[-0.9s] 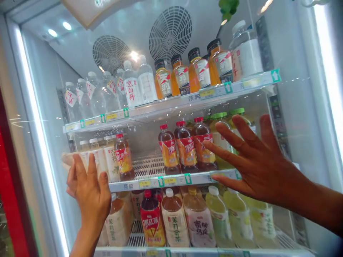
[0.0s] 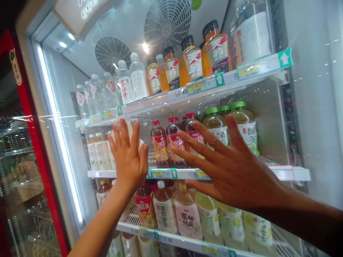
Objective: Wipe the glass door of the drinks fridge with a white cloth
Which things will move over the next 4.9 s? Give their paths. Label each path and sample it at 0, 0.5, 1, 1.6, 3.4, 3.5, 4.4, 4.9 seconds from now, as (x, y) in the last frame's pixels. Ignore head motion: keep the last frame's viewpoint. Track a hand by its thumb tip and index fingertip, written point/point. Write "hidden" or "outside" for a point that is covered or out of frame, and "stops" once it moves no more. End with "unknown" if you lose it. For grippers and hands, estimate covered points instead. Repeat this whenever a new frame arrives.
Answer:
white cloth: (128, 138) (134, 141) (143, 168) (159, 227) (88, 197) (99, 202) (208, 236) (179, 195)
left hand: (146, 155)/(141, 134) (157, 156)/(148, 133) (169, 184)/(162, 165) (173, 222)/(167, 205) (105, 203)/(92, 189) (116, 209)/(106, 195) (223, 245)/(238, 228) (197, 210)/(208, 191)
right hand: (183, 179)/(170, 147) (183, 177)/(177, 148) (193, 204)/(195, 184) (190, 207)/(188, 185) unknown

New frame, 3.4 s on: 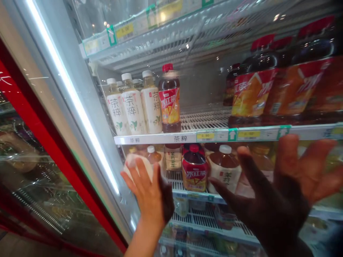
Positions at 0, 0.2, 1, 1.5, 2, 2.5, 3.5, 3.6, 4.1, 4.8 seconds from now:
white cloth: (140, 173) (160, 179) outside outside (222, 91) (118, 110) (210, 52) (253, 108) hidden hidden
left hand: (164, 177)/(155, 162) (180, 184)/(185, 168) outside outside (238, 134)/(290, 80) (146, 141)/(139, 110) (244, 96)/(328, 6) (269, 122)/outside unknown

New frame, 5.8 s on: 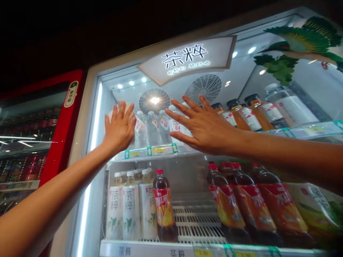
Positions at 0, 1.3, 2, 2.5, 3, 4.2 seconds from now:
white cloth: (121, 119) (183, 89) (194, 155) (178, 198) outside outside
left hand: (139, 129)/(139, 113) (212, 90)/(202, 78) (211, 167)/(209, 139) (202, 236)/(202, 199) outside outside
right hand: (170, 138)/(165, 114) (241, 95)/(224, 82) (271, 145)/(243, 116) (270, 245)/(259, 197) outside/(281, 248) outside

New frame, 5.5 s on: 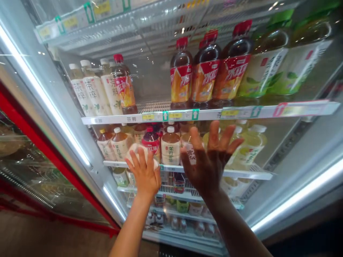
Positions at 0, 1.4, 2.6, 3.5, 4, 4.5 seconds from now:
white cloth: (140, 159) (123, 122) (152, 152) (141, 111) (156, 117) (141, 106)
left hand: (155, 156)/(148, 141) (145, 143)/(135, 122) unknown
right hand: (184, 148)/(197, 128) (161, 149)/(168, 128) (155, 175)/(151, 138) (134, 111)/(127, 110) (149, 144)/(139, 128) (132, 139)/(118, 127)

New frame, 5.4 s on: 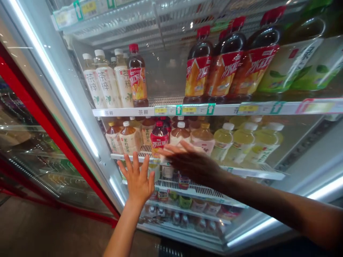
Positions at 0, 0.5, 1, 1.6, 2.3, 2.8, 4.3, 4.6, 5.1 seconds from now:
white cloth: (184, 153) (224, 140) (297, 116) (152, 128) (120, 114) (182, 92) (222, 131) (168, 131) (147, 150)
left hand: (150, 169)/(146, 156) (191, 166)/(201, 150) (179, 158)/(186, 142) (121, 143)/(113, 126) (103, 131)/(86, 113) (131, 134)/(122, 114) (166, 148)/(172, 131) (131, 151)/(128, 137) (119, 152)/(111, 139)

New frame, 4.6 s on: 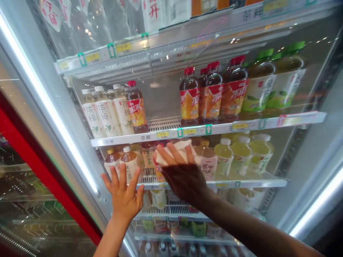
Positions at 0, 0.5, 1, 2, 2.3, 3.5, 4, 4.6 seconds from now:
white cloth: (177, 156) (157, 180) (249, 164) outside (290, 199) (173, 205) (228, 204) (271, 203)
left hand: (140, 183)/(139, 171) (125, 185)/(118, 174) (162, 191)/(160, 180) (238, 196)/(253, 182) (207, 199)/(214, 186) (133, 215)/(131, 205) (182, 216)/(187, 206) (221, 220)/(231, 208)
right hand: (164, 173)/(155, 163) (145, 183)/(137, 170) (216, 171)/(230, 157) (323, 172)/outside (261, 191)/(286, 180) (164, 209)/(157, 200) (216, 213)/(207, 204) (249, 211)/(249, 200)

